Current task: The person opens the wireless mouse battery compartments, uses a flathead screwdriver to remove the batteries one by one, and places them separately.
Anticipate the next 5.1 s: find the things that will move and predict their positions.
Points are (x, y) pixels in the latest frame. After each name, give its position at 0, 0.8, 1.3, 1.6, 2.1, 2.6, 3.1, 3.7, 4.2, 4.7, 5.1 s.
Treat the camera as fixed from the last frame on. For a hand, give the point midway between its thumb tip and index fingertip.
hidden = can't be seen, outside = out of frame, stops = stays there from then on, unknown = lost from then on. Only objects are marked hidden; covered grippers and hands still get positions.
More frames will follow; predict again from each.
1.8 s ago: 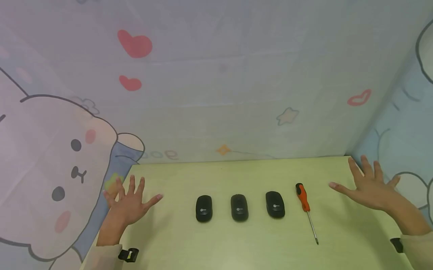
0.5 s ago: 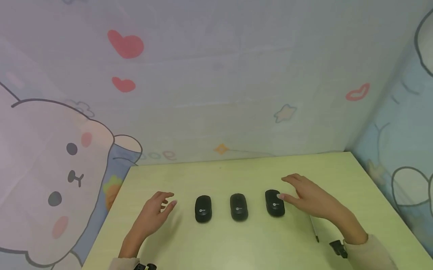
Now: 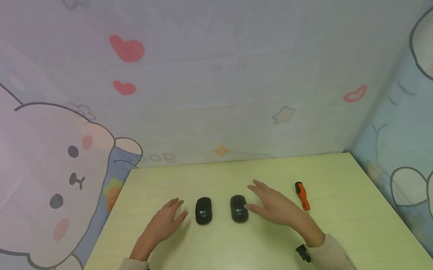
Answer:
black wireless mouse: (204, 211) (204, 211) (203, 210) (202, 211) (201, 211) (203, 210) (208, 208) (225, 207) (230, 211) (235, 213) (237, 213)
left hand: (186, 202) (194, 202) (197, 203) (199, 203) (199, 204) (197, 203) (203, 200) (218, 201) (226, 204) (231, 205) (233, 204)
right hand: (244, 192) (210, 202) (206, 204) (206, 206) (207, 210) (209, 204) (211, 205) (225, 200) (232, 206) (235, 200) (236, 201)

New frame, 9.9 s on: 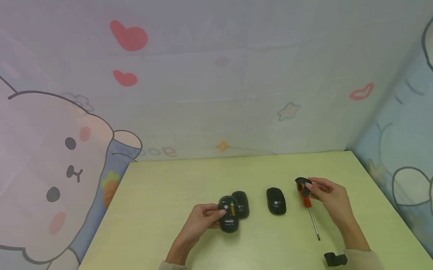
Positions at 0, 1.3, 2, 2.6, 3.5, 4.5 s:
black battery cover: (304, 184) (341, 196) stops
right hand: (301, 180) (334, 189) (334, 191) (324, 184) (297, 185) (295, 190)

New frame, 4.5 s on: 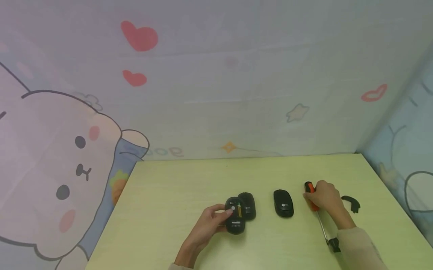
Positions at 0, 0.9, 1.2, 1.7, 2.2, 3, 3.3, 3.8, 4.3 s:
orange and black screwdriver: (315, 207) (309, 198) (302, 194) (293, 187) (284, 187) (279, 187) (275, 188) (269, 191) (265, 193)
left hand: (231, 206) (232, 204) (233, 204) (233, 204) (234, 205) (238, 206) stops
right hand: (303, 193) (297, 182) (294, 178) (287, 172) (282, 176) (279, 181) (276, 181) (268, 184) (265, 187)

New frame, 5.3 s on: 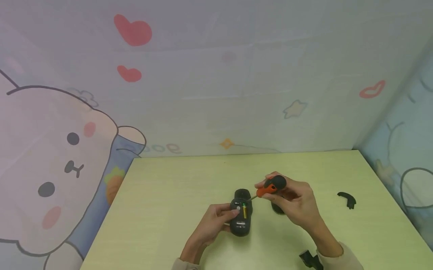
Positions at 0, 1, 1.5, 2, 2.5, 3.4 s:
orange and black screwdriver: (262, 192) (258, 191) (258, 195) (267, 186) (263, 182) (261, 195)
right hand: (261, 187) (256, 184) (255, 190) (264, 173) (260, 167) (260, 186)

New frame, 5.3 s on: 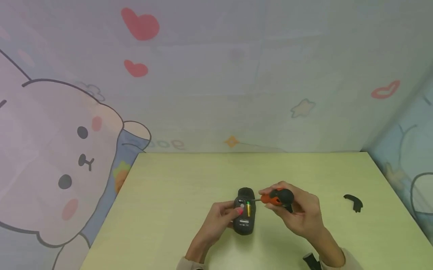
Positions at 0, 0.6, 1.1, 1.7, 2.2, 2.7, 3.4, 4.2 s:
black wireless mouse: (244, 215) (246, 218) (246, 216) (243, 213) (243, 215) (244, 221) (249, 228) (252, 229)
orange and black screwdriver: (266, 199) (273, 190) (271, 194) (268, 197) (266, 200) (274, 191) (277, 180) (275, 182)
left hand: (242, 202) (245, 203) (243, 201) (241, 201) (241, 201) (243, 206) (247, 213) (251, 214)
right hand: (264, 194) (271, 177) (271, 183) (267, 192) (263, 195) (274, 177) (274, 163) (270, 165)

